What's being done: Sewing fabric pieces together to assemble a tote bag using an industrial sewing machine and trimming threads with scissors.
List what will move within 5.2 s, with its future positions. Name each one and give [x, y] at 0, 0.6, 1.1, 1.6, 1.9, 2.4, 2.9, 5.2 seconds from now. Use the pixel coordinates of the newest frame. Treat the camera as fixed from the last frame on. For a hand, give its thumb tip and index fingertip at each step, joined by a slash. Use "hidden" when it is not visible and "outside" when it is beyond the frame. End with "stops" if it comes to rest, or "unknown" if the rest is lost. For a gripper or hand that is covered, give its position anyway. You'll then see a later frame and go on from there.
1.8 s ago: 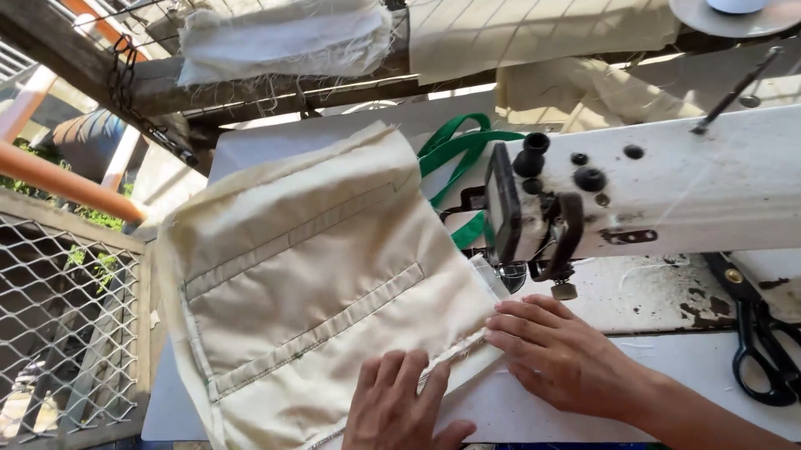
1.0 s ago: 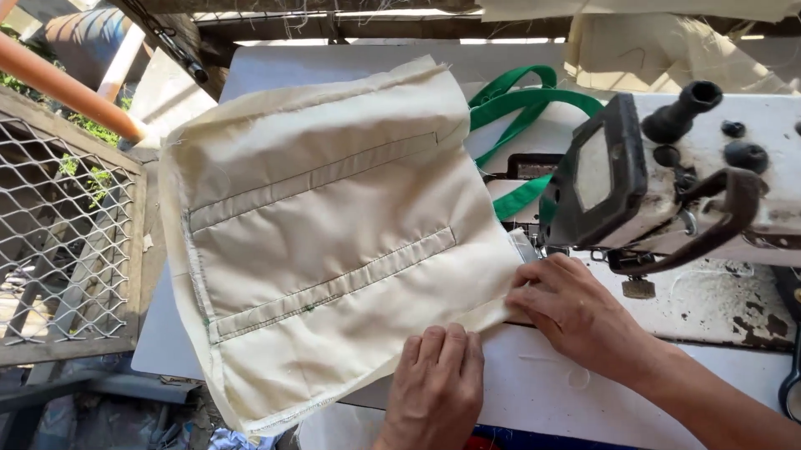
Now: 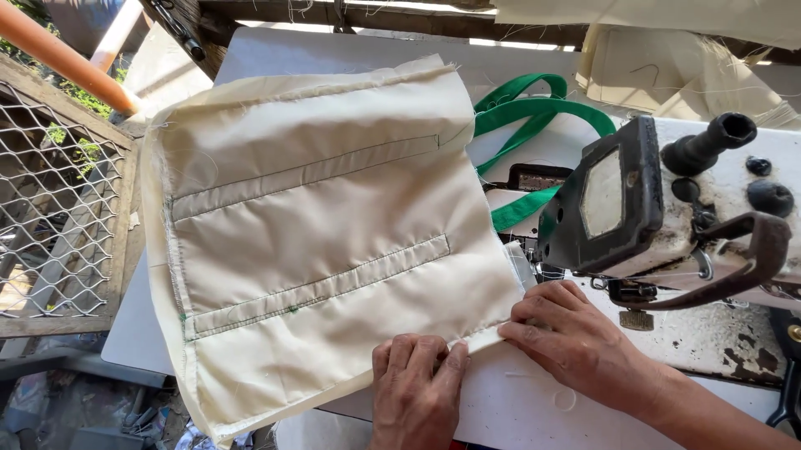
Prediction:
cream tote bag with green handles: [323, 238] [324, 232] [320, 234] [333, 229] [328, 225] [336, 217] [354, 312] [343, 350]
left hand: [459, 351]/[462, 341] [467, 347]/[449, 352] [462, 344]/[439, 357] [458, 330]/[484, 306] [494, 325]/[513, 331] [477, 324]/[507, 317] [522, 344]/[540, 315] [522, 332]/[536, 297]
right hand: [508, 339]/[502, 332] [520, 326]/[527, 331] [523, 320]/[543, 332] [557, 256]/[565, 285] [536, 305]/[576, 305] [568, 303]/[590, 305] [571, 287]/[576, 277] unknown

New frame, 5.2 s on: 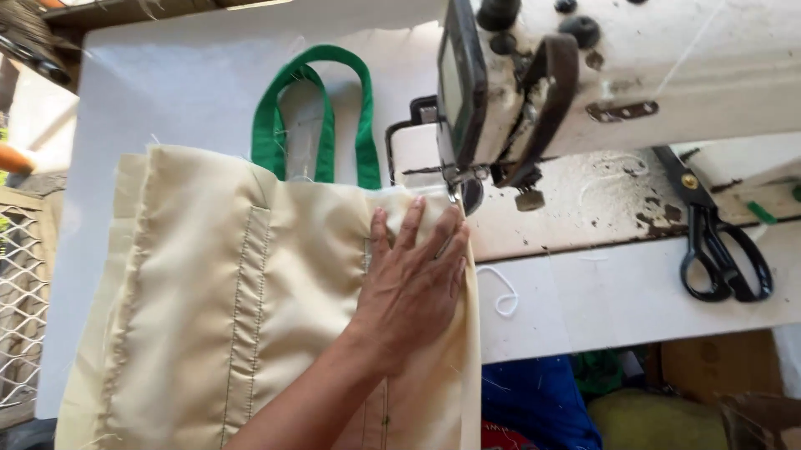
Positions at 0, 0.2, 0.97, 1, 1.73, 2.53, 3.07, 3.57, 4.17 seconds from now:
cream tote bag with green handles: [294, 331] [304, 325] [297, 334] [301, 327] [260, 288] [254, 222] [248, 222] [237, 236] [241, 238]
left hand: [461, 262]/[467, 227] [462, 264]/[466, 229] [449, 289]/[436, 237] [436, 308]/[414, 252] [413, 424]/[360, 394] [338, 377]/[335, 368] [315, 375]/[319, 367] [335, 360]/[333, 350] [324, 358]/[333, 352]

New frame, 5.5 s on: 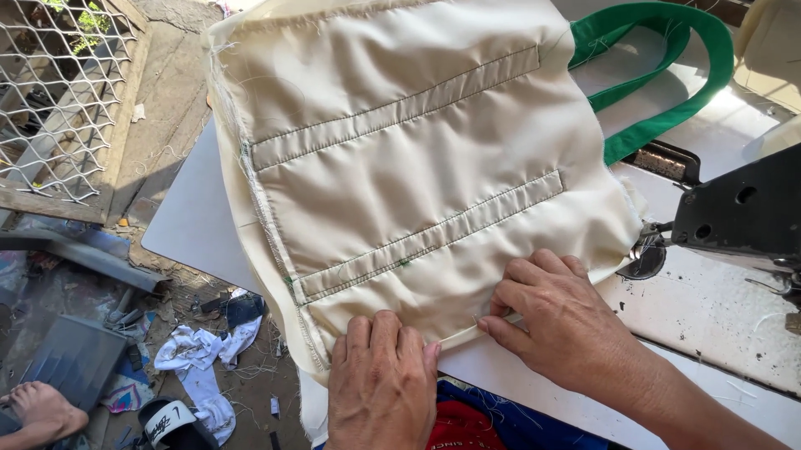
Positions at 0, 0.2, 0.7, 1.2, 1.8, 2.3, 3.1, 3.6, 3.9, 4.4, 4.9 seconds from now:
cream tote bag with green handles: [413, 172] [413, 171] [415, 172] [426, 173] [425, 268] [465, 313] [461, 316] [467, 278] [476, 255] [499, 179] [499, 174]
left hand: [438, 343]/[408, 355] [434, 358]/[410, 360] [429, 350]/[407, 362] [423, 365]/[425, 352] outside/[535, 448] [611, 373]/[638, 355] [614, 432]/[625, 408] [596, 388]/[620, 377] [599, 355]/[622, 349] [622, 275]/[655, 261] [626, 226]/[677, 162]
right hand: [480, 325]/[502, 323] [490, 337]/[493, 331] [482, 326]/[495, 331] [473, 345]/[467, 338] outside outside outside outside/[578, 440] outside/[591, 418] [652, 373]/[620, 338] [643, 395]/[609, 355]

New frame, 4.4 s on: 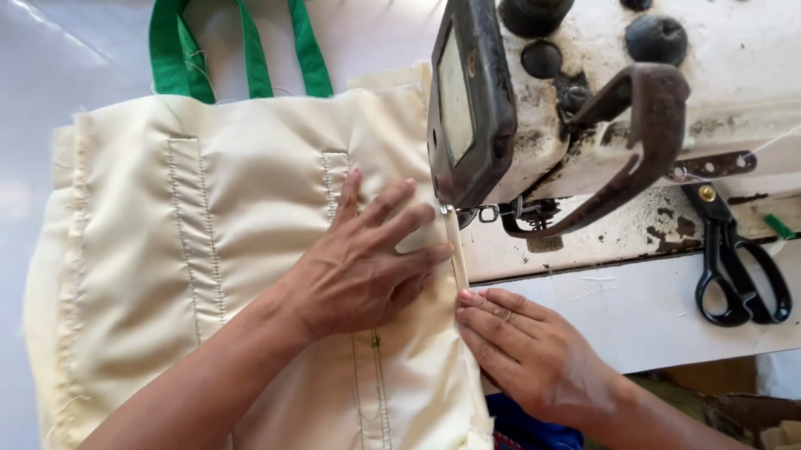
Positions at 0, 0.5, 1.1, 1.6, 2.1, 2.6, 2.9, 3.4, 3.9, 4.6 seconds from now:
cream tote bag with green handles: [269, 262] [269, 256] [276, 230] [272, 237] [275, 236] [277, 201] [265, 179] [274, 187] [277, 184] [281, 181]
left hand: [427, 275]/[449, 246] [421, 222]/[430, 144] [422, 199]/[428, 123] [416, 330]/[391, 291] outside/[478, 425] [325, 290]/[326, 256] [136, 341]/[107, 333] [382, 339]/[372, 340] [404, 364]/[401, 363] [414, 320]/[408, 330]
right hand: [480, 353]/[454, 328] [480, 376]/[451, 348] [473, 343]/[456, 313] [473, 319]/[455, 303] [419, 356]/[431, 360] [427, 359]/[417, 344] [375, 342]/[379, 341] [434, 305]/[402, 297] [435, 315]/[432, 321] [425, 314]/[421, 307]

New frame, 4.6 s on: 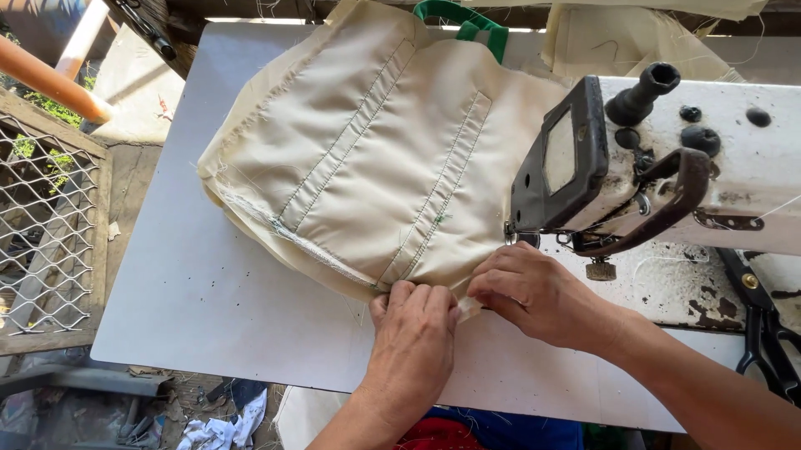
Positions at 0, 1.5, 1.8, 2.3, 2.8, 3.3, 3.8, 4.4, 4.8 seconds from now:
cream tote bag with green handles: [382, 162] [378, 162] [380, 163] [381, 160] [379, 160] [379, 160] [377, 160] [385, 179] [392, 180]
left hand: [459, 311]/[450, 320] [444, 321]/[452, 312] [460, 328]/[466, 307] [456, 312]/[457, 312] [464, 323]/[462, 322] [463, 323]/[456, 324] [441, 324]/[450, 317] [511, 329]/[506, 325] [508, 335]/[497, 306]
right hand: [475, 300]/[472, 295] [471, 318]/[468, 312] [474, 319]/[464, 312] [472, 325]/[462, 312] [473, 323]/[469, 315] [467, 302]/[476, 310] [464, 304]/[463, 303] [515, 330]/[507, 326] [518, 340]/[505, 332]

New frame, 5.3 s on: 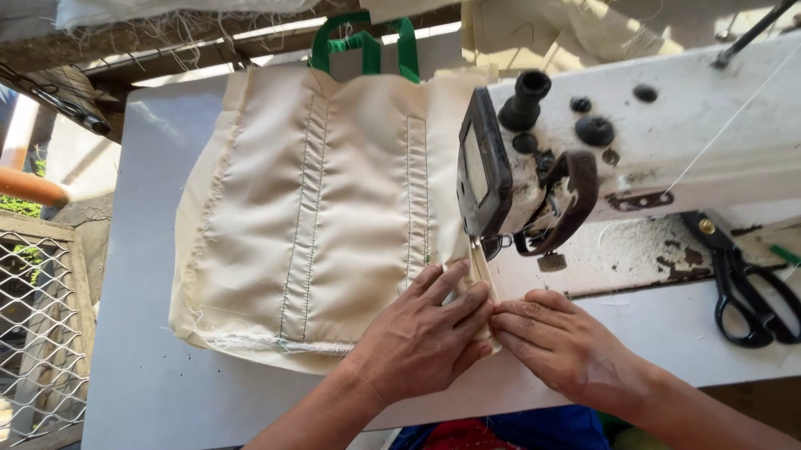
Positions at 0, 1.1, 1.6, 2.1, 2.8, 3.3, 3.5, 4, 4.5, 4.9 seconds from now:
cream tote bag with green handles: [344, 215] [325, 183] [323, 178] [319, 178] [309, 184] [313, 180] [309, 178] [297, 185] [335, 167] [324, 173]
left hand: [494, 344]/[493, 300] [468, 289]/[459, 254] [445, 286]/[463, 274] [449, 276]/[461, 253] [457, 273]/[460, 254] [404, 287]/[398, 276] [393, 299]/[404, 292] [435, 320]/[431, 310] [293, 242]/[281, 214] [199, 360]/[187, 355]
right hand: [514, 345]/[490, 328] [487, 281]/[474, 269] [499, 286]/[471, 264] [546, 250]/[481, 252] [528, 257]/[487, 255] [450, 286]/[442, 265] [437, 283]/[432, 274] [423, 262]/[415, 255] [459, 253]/[460, 236] [419, 287]/[419, 283]

